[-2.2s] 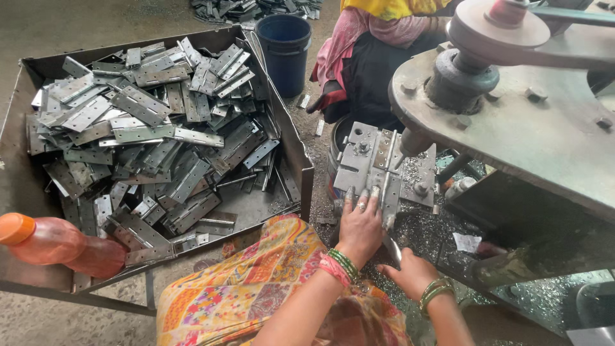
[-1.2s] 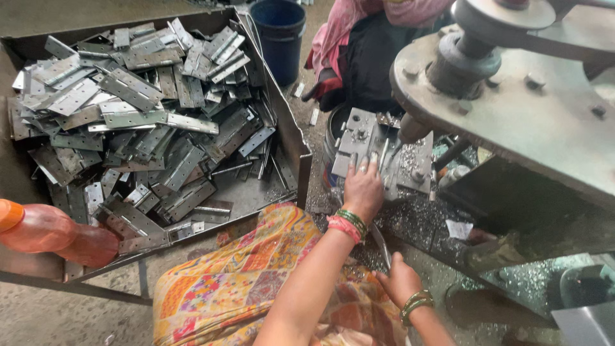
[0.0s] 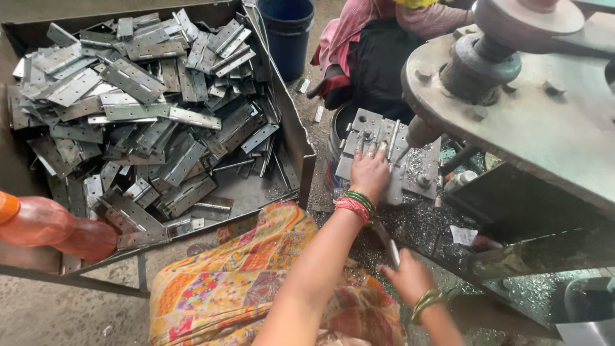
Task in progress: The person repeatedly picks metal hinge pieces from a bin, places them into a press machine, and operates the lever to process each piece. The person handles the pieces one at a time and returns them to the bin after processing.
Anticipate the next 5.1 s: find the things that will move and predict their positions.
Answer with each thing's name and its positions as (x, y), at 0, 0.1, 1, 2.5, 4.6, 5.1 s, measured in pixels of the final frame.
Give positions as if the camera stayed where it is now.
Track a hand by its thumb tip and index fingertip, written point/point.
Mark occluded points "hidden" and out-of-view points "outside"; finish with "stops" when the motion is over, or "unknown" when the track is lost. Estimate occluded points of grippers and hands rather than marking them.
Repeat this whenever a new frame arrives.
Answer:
bent metal press lever: (387, 242) (380, 256) (394, 241) (382, 251) (407, 246) (409, 248)
steel hinge: (392, 142) (394, 141) (398, 158) (389, 159) (391, 138) (391, 138)
left hand: (383, 169)/(382, 162) (387, 165)/(385, 157) (402, 177)/(399, 173) (382, 186)/(381, 177) (211, 195)/(209, 181) (209, 190)/(198, 178)
right hand: (381, 271)/(402, 268) (375, 282)/(393, 272) (412, 238)/(430, 228) (372, 280)/(392, 276) (396, 263)/(410, 263) (397, 268)/(413, 265)

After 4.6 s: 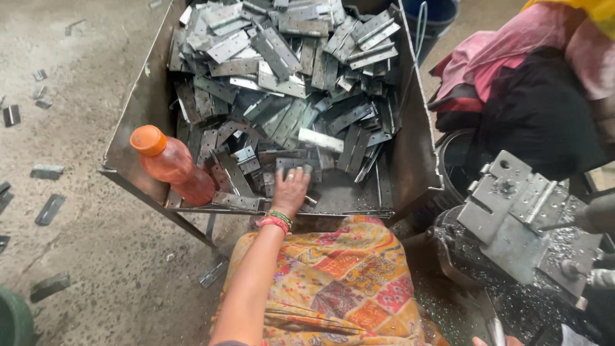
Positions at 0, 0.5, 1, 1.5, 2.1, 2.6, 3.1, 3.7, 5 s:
bent metal press lever: (490, 317) (490, 319) (490, 318) (492, 322) (475, 309) (478, 304) (465, 311) (453, 316) (480, 304)
steel hinge: hidden hidden (318, 160) (321, 154) (371, 162) (513, 229) (522, 234) (520, 225) (524, 225)
left hand: (304, 181)/(306, 167) (306, 178)/(301, 163) (318, 172)/(316, 164) (320, 165)/(321, 146) (362, 170)/(364, 162) (502, 260)/(484, 226) (494, 259)/(496, 241) (501, 246)/(497, 233) (499, 259)/(499, 248)
right hand: (468, 329)/(485, 336) (467, 334)/(488, 340) (470, 333)/(492, 335) (470, 337)/(498, 335) (459, 330)/(483, 340) (456, 325)/(484, 335) (447, 334)/(468, 337) (440, 344)/(453, 345) (483, 325)/(506, 326)

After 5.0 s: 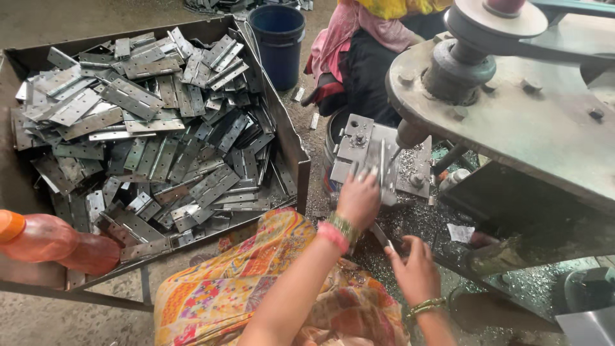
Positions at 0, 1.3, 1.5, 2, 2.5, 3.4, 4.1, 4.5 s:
bent metal press lever: (382, 238) (380, 258) (380, 261) (382, 257) (382, 251) (377, 251) (392, 240) (380, 238)
steel hinge: (382, 163) (384, 172) (381, 178) (383, 161) (386, 152) (382, 140) (379, 135) (379, 135)
steel hinge: hidden hidden hidden hidden hidden hidden (183, 189) (235, 179)
left hand: (377, 197)/(375, 188) (379, 196)/(376, 184) (377, 197)/(376, 183) (375, 191)/(375, 179) (379, 182)/(378, 173) (374, 179)/(374, 178) (199, 189)/(194, 182) (230, 191)/(228, 177)
right hand: (390, 253)/(406, 246) (374, 276)/(393, 270) (373, 283)/(394, 272) (379, 283)/(395, 277) (377, 275)/(397, 270) (376, 283)/(385, 285) (405, 256)/(420, 245) (389, 254)/(403, 241)

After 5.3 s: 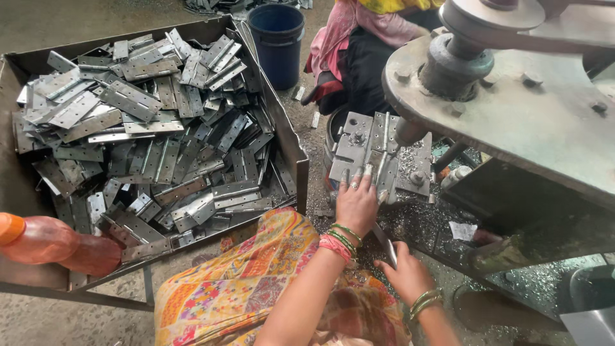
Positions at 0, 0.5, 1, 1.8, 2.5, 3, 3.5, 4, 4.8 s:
bent metal press lever: (384, 243) (390, 240) (391, 243) (388, 259) (386, 242) (386, 242) (385, 254) (386, 249) (382, 258)
steel hinge: (382, 173) (385, 158) (388, 150) (390, 148) (380, 170) (382, 183) (385, 176) (383, 163) (387, 150)
left hand: (374, 198)/(371, 191) (380, 182)/(377, 175) (383, 178)/(382, 169) (382, 175)/(380, 172) (394, 184)/(391, 182) (389, 202)/(377, 191) (380, 194)/(379, 179) (380, 187)/(376, 177) (390, 174)/(385, 170)
right hand: (379, 265)/(398, 251) (386, 268)/(406, 262) (384, 272)/(406, 265) (379, 281)/(400, 280) (397, 249)/(418, 236) (394, 251)/(410, 240) (379, 279)/(400, 266) (383, 274)/(403, 265) (378, 281)/(395, 271)

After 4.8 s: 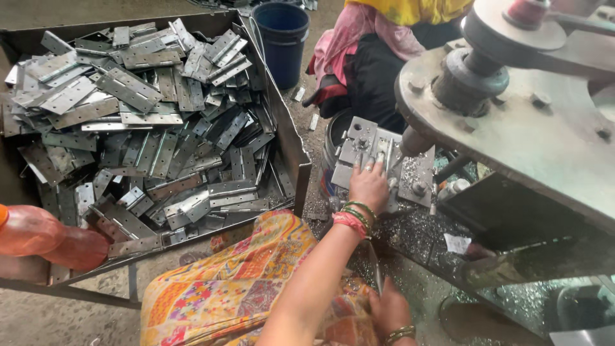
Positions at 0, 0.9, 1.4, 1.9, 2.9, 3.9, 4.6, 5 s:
bent metal press lever: (375, 263) (387, 250) (377, 268) (391, 248) (382, 244) (386, 251) (385, 251) (380, 259)
steel hinge: (387, 156) (390, 153) (395, 151) (386, 141) stops
steel hinge: hidden hidden hidden (268, 175) (309, 158) (385, 189) (384, 179) (384, 176)
left hand: (388, 180)/(383, 176) (360, 219)/(357, 202) (378, 183)/(379, 173) (279, 180)/(275, 168) (285, 170)/(292, 152) (376, 200)/(371, 191) (376, 205)/(375, 189) (376, 207)/(376, 192)
right hand: (369, 286)/(387, 276) (374, 274)/(401, 274) (370, 291)/(385, 288) (399, 266)/(414, 252) (385, 260)/(397, 250) (382, 262)/(395, 252) (383, 264)/(397, 253) (372, 283)/(392, 275)

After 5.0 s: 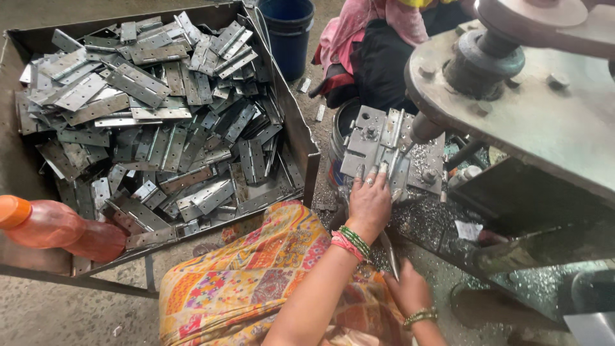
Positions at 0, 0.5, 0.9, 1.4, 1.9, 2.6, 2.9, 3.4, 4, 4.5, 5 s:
steel hinge: (392, 167) (392, 172) (394, 159) (392, 152) (394, 142) (394, 150) (394, 138) (389, 192) (370, 166) (385, 172) (388, 159)
left hand: (384, 198)/(384, 184) (384, 194)/(384, 184) (388, 185)/(385, 177) (388, 178)/(385, 170) (393, 170)/(390, 161) (388, 180)/(388, 172) (389, 163)/(386, 155) (382, 209)/(382, 199) (378, 186)/(381, 169) (381, 197)/(377, 184) (381, 180)/(380, 173)
right hand: (381, 274)/(401, 266) (381, 279)/(395, 275) (385, 269)/(404, 267) (383, 271)/(401, 266) (384, 266)/(404, 262) (379, 276)/(399, 271) (376, 280)/(394, 276) (403, 246)/(421, 238) (403, 245)/(418, 236) (385, 255)/(402, 243) (384, 273)/(402, 261)

